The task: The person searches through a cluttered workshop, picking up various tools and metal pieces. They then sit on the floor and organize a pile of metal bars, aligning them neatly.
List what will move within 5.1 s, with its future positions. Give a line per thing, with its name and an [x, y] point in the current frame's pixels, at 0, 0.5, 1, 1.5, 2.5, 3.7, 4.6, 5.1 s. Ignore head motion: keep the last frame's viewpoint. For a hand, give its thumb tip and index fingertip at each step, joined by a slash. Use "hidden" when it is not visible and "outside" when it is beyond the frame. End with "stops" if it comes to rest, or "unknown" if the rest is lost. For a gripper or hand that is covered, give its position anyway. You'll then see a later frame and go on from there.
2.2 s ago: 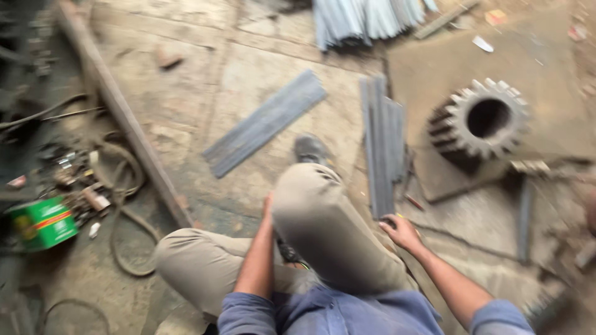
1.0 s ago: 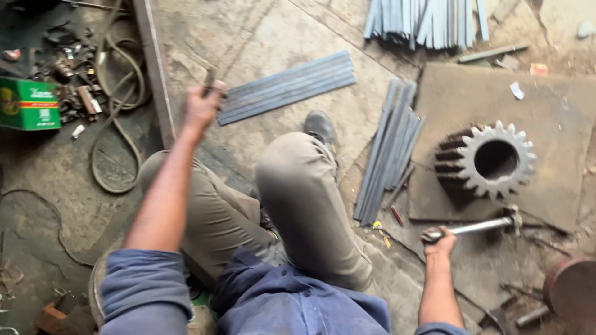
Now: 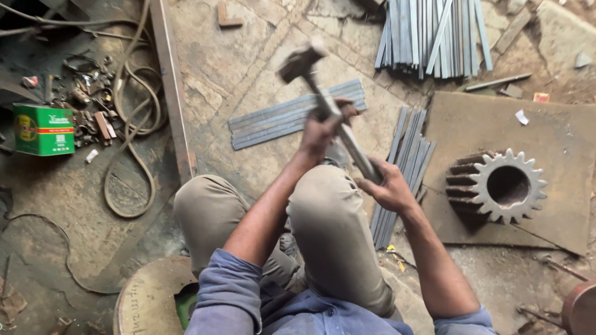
steel-handled hammer: [331, 110] [244, 54] [257, 64] [263, 66] [236, 65] [276, 72] [266, 75] [268, 77]
small metal punch: [279, 100] [256, 85] [235, 71] [246, 84] [227, 86] [251, 80] [243, 84] [244, 84]
bundle of long metal bars: [395, 167] [395, 167] [395, 167] [402, 165] [392, 118] [355, 30] stops
bundle of short metal bars: [418, 166] [418, 166] [418, 166] [418, 166] [418, 166] [407, 171] [398, 174] [401, 174]
left hand: [348, 114]/[348, 105] [257, 66]/[251, 66] [259, 85]/[252, 82] [271, 89]/[266, 90] [254, 87]/[250, 92] [273, 89]/[268, 90] [266, 92]/[261, 94] [267, 92]/[262, 93]
right hand: [360, 181]/[362, 163] [368, 264]/[375, 251] [365, 219]/[395, 222] [369, 209]/[389, 206] [370, 171]/[375, 172] [384, 186]/[419, 186] [382, 187]/[406, 186] [383, 185]/[405, 184]

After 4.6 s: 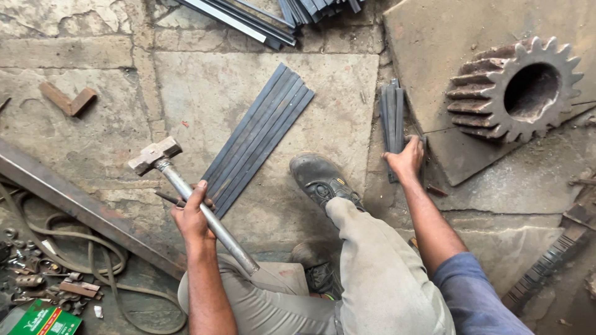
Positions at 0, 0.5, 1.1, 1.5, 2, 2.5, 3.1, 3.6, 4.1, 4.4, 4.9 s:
steel-handled hammer: [188, 195] [194, 200] [190, 213] [187, 212] [181, 211] [200, 192] [206, 178] [221, 277] outside outside outside
small metal punch: [171, 199] [173, 201] [166, 211] [168, 215] [165, 218] [188, 193] [187, 183] [196, 261] hidden hidden hidden
bundle of short metal bars: [393, 128] [396, 125] [390, 123] [243, 57] [191, 26] [204, 47] stops
low reddish-brown rectangular stool: hidden hidden hidden hidden hidden hidden hidden [519, 290] [501, 309] [484, 329] [520, 302]
left hand: [202, 183]/[198, 187] [204, 185]/[199, 188] [199, 194]/[196, 197] [199, 198]/[195, 201] [196, 200]/[194, 205] [217, 181]/[209, 182] [226, 167]/[219, 168] [257, 259]/[240, 265] outside outside outside
right hand: [384, 154]/[409, 138] [384, 151]/[407, 135] [389, 149]/[400, 135] [267, 88]/[262, 60] [226, 45]/[217, 20] [348, 114]/[356, 91] [399, 218]/[408, 204] [527, 298]/[529, 265] outside outside [586, 299]/[583, 278]

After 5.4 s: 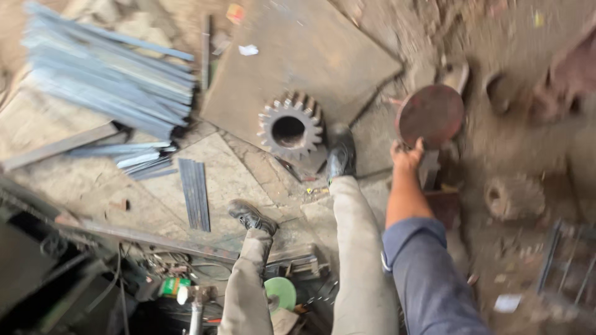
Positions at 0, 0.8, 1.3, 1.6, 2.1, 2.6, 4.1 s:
steel-handled hammer: [179, 321] [208, 308] outside outside outside outside outside
round metal stool: [430, 116] [440, 221] hidden hidden hidden outside outside
right hand: [426, 128]/[417, 128] [399, 216]/[428, 196] outside unknown

